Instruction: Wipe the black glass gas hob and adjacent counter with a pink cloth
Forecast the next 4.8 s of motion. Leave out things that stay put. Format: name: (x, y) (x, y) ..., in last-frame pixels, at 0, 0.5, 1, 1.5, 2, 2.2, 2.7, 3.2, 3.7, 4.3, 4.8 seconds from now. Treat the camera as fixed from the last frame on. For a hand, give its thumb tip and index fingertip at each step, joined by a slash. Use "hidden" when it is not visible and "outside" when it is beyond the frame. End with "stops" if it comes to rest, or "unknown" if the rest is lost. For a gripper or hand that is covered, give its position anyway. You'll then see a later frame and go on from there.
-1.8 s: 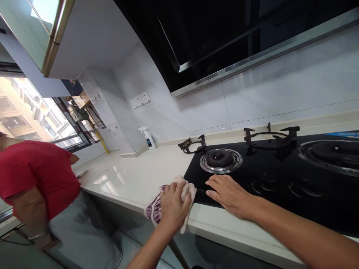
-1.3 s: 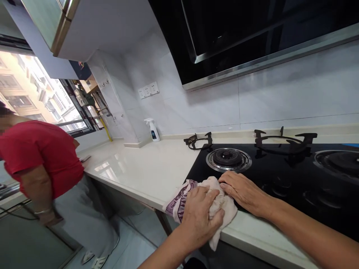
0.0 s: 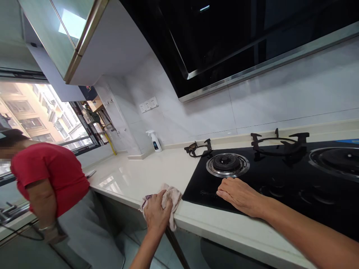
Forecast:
pink cloth with purple print: (163, 204) (195, 215) (223, 224) (223, 224) (221, 223) (215, 221) (203, 217) (203, 218) (202, 221) (190, 224) (206, 221)
left hand: (167, 200)/(167, 192) (204, 217)/(203, 202) (246, 234)/(235, 212) (236, 236)/(233, 213) (230, 235)/(229, 212) (222, 231)/(221, 210) (208, 222)/(207, 206) (210, 224)/(208, 207) (213, 229)/(210, 210) (207, 227)/(191, 202) (231, 260)/(211, 208)
right hand: (218, 192)/(222, 198) (218, 194)/(222, 199) (221, 190)/(226, 199) (222, 189)/(227, 198) (221, 189)/(226, 197) (221, 190)/(225, 197) (220, 191)/(225, 198) (219, 195)/(220, 199) (218, 196)/(221, 201) (193, 230)/(190, 203) (214, 233)/(208, 217)

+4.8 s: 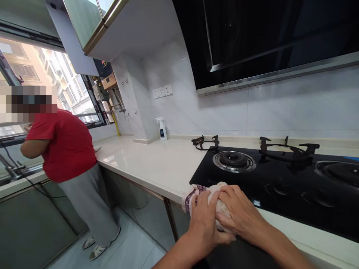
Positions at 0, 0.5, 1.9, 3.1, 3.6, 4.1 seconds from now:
pink cloth with purple print: (212, 203) (279, 234) (234, 176) (213, 183) (234, 194) (272, 208)
left hand: (230, 237)/(219, 193) outside/(297, 228) (191, 178)/(189, 175) stops
right hand: (219, 213)/(215, 200) (305, 255)/(289, 229) (229, 178)/(234, 173) (205, 188)/(207, 181) (237, 202)/(234, 193) (277, 222)/(275, 205)

